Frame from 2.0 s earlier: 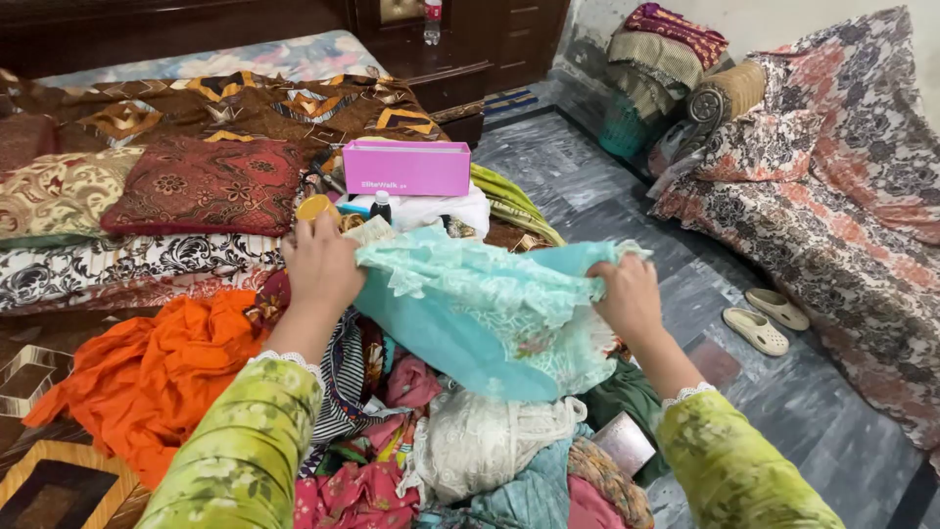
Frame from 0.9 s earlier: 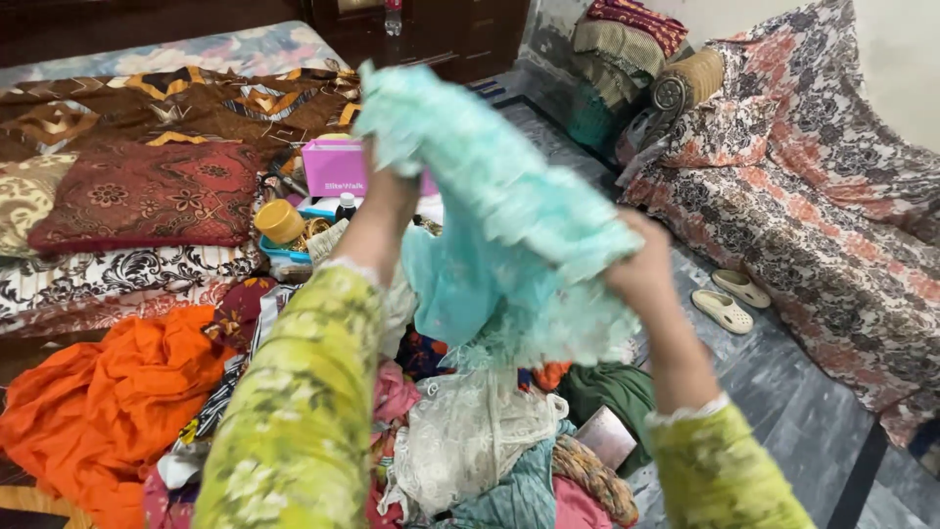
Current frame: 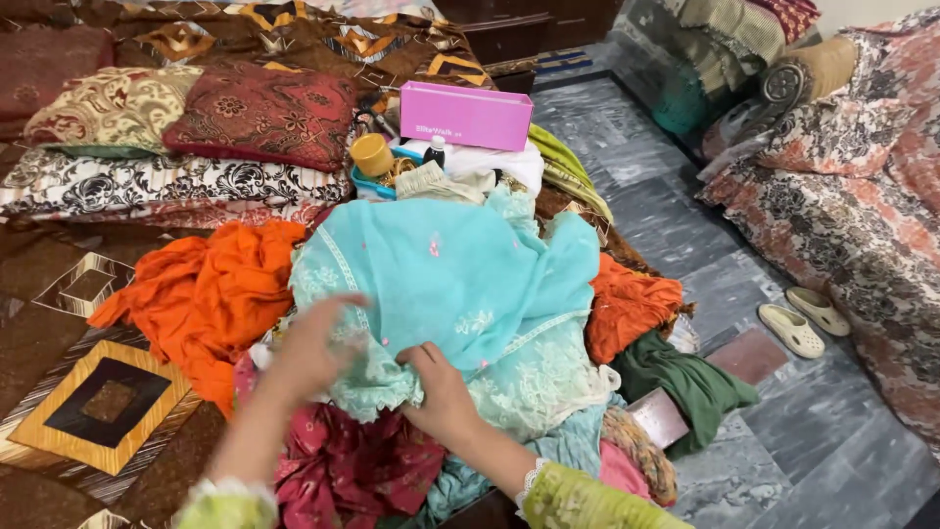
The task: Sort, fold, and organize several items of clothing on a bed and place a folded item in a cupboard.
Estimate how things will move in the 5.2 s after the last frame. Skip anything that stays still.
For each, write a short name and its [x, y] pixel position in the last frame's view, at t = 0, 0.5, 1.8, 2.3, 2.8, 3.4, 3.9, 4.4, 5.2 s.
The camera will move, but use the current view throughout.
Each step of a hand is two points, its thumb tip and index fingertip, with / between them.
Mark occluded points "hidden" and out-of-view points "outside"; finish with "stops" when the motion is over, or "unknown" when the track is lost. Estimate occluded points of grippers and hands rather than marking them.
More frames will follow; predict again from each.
turquoise lace-edged scarf: [448, 301] [433, 307] [405, 312] [410, 318] [403, 324] [409, 328] [404, 313] [389, 334] [402, 322]
left hand: [363, 341]/[360, 301] [348, 407]/[367, 386] [272, 415]/[283, 375] [264, 425]/[277, 377] [270, 420]/[283, 382] [297, 454]/[318, 377] [253, 404]/[234, 374] [507, 379]/[502, 332] [454, 386]/[458, 347]
right hand: [406, 402]/[400, 361] [476, 378]/[472, 350] [493, 370]/[480, 348] [537, 401]/[500, 375] [523, 254]/[508, 246] [556, 380]/[538, 342] [557, 356]/[546, 343] [528, 367]/[518, 346] [603, 214]/[613, 192]

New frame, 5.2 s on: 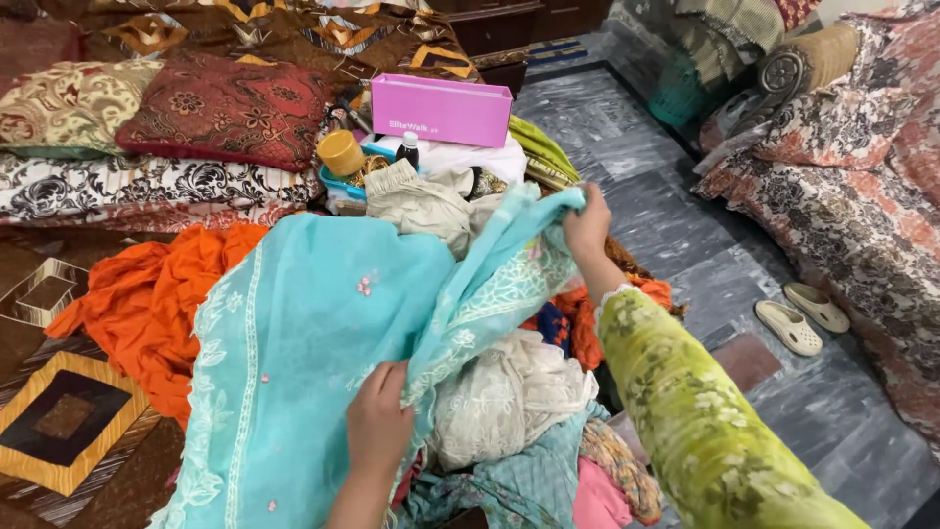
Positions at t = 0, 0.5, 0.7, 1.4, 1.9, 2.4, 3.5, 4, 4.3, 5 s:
turquoise lace-edged scarf: [352, 338] [347, 343] [347, 342] [389, 347] [394, 344] [380, 360] [372, 335] [375, 337] [375, 340] [380, 349]
left hand: [406, 404]/[408, 364] [397, 410]/[394, 369] [388, 408]/[384, 365] [429, 418]/[442, 405] [413, 401]/[428, 380] [493, 458]/[475, 332] [522, 328]/[527, 314] [548, 348]/[547, 347] [535, 337]/[528, 338] [537, 340]/[558, 328]
right hand: [565, 210]/[574, 186] [517, 307]/[509, 317] [534, 287]/[533, 290] [618, 344]/[622, 298] [568, 253]/[552, 242] [570, 289]/[565, 275] [603, 324]/[585, 309] [604, 297]/[588, 286] [606, 301]/[592, 290] [595, 309]/[613, 333]

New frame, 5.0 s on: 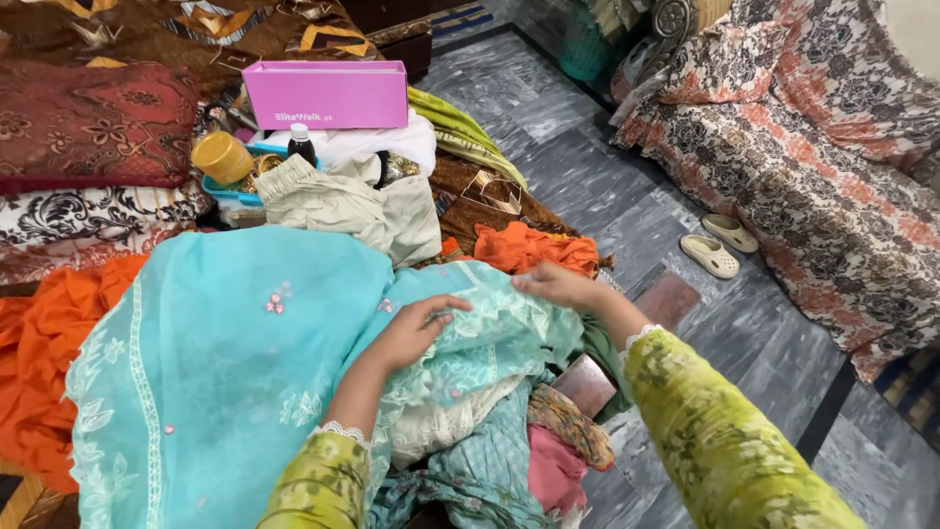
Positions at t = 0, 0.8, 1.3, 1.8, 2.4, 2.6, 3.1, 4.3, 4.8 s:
turquoise lace-edged scarf: [294, 360] [297, 371] [234, 370] [232, 374] [255, 372] [246, 386] [260, 385] [247, 377] [251, 374]
left hand: [456, 323]/[474, 308] [462, 322]/[458, 321] [420, 378]/[421, 373] [419, 395]/[418, 349] [415, 331]/[426, 341] [454, 393]/[420, 323] [442, 352]/[426, 346] [487, 328]/[488, 308] [460, 281]/[461, 285]
right hand: [513, 284]/[534, 305] [499, 305]/[512, 317] [449, 381]/[452, 371] [474, 335]/[467, 334] [471, 338]/[463, 346] [477, 341]/[477, 344] [509, 347]/[525, 334] [513, 309]/[510, 295] [525, 323]/[538, 310]

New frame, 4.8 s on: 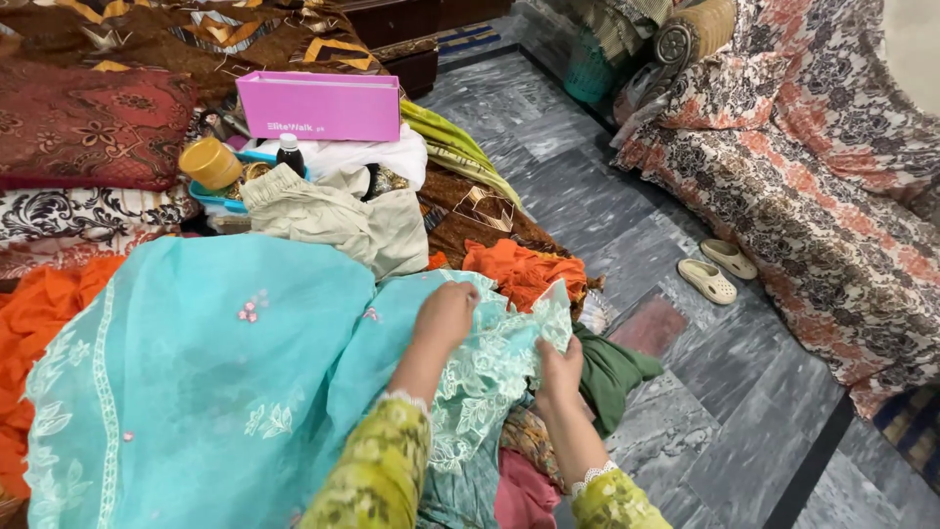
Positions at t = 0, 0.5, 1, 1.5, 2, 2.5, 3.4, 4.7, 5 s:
turquoise lace-edged scarf: [264, 375] [261, 387] [284, 363] [297, 350] [302, 349] [295, 366] [253, 381] [301, 264] [327, 354]
left hand: [476, 293]/[477, 297] [457, 323]/[459, 326] [473, 338]/[474, 333] [498, 332]/[501, 329] [509, 269]/[504, 273] [546, 318]/[552, 307] [347, 463]/[338, 393] [262, 248]/[258, 240] [380, 437]/[396, 420]
right hand: [537, 339]/[551, 326] [555, 349]/[559, 322] [557, 351]/[546, 335] [552, 347]/[542, 329] [547, 345]/[538, 326] [578, 304]/[549, 301] [555, 306]/[555, 305] [568, 182]/[577, 162] [594, 326]/[595, 324]

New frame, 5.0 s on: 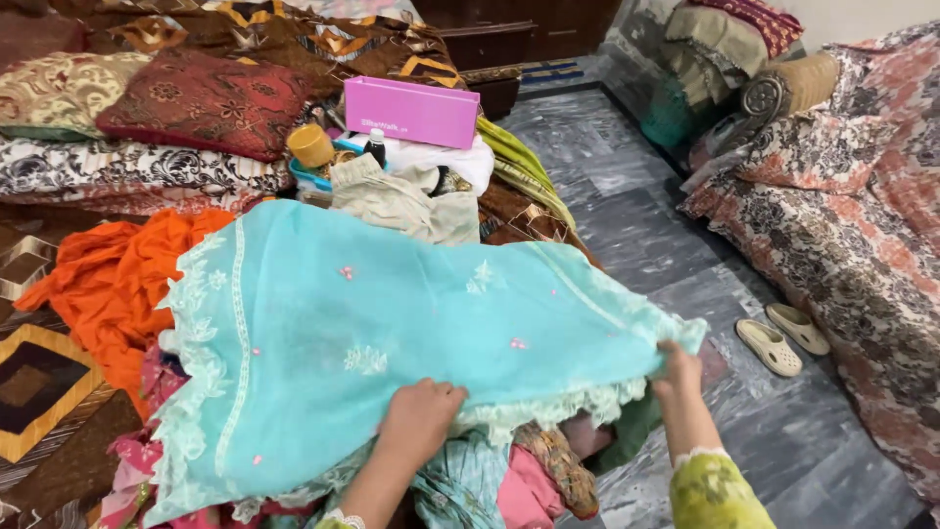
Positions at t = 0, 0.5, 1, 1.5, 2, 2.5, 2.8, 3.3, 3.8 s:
turquoise lace-edged scarf: [397, 331] [386, 358] [355, 374] [300, 377] [302, 395] [328, 447] [343, 457] [362, 417] [384, 365]
left hand: [441, 411]/[457, 398] [339, 480]/[332, 423] [246, 478]/[245, 477] [227, 452]/[221, 443] [232, 450]/[219, 440] [228, 509]/[212, 505] outside outside unknown
right hand: [661, 338]/[662, 337] [649, 340]/[702, 322] [522, 299]/[519, 263] [273, 391]/[219, 358] [231, 450]/[214, 412] [409, 341]/[401, 315] [391, 300]/[389, 286] [317, 285]/[304, 262] [427, 238]/[425, 226]

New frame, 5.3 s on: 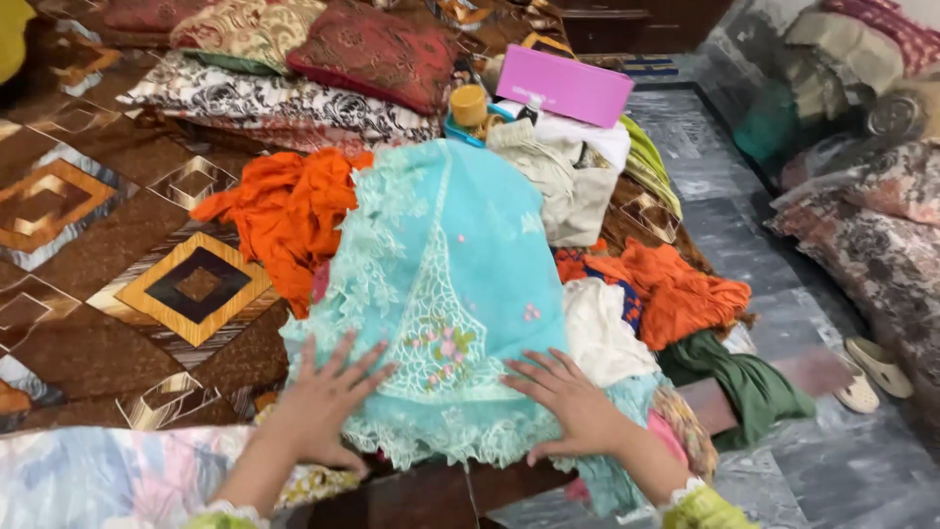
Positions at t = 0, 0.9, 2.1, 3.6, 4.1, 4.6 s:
turquoise lace-edged scarf: [441, 309] [444, 319] [430, 278] [466, 231] [479, 241] [442, 236]
left hand: [376, 461]/[405, 354] [357, 406]/[371, 372] [361, 344]/[394, 323] [393, 145]/[390, 147] [381, 165]/[388, 162] [378, 247]/[357, 235]
right hand: [528, 448]/[508, 381] [575, 427]/[542, 394] [591, 296]/[573, 267] [581, 207]/[592, 200] [598, 228]/[567, 238] [532, 298]/[545, 287]

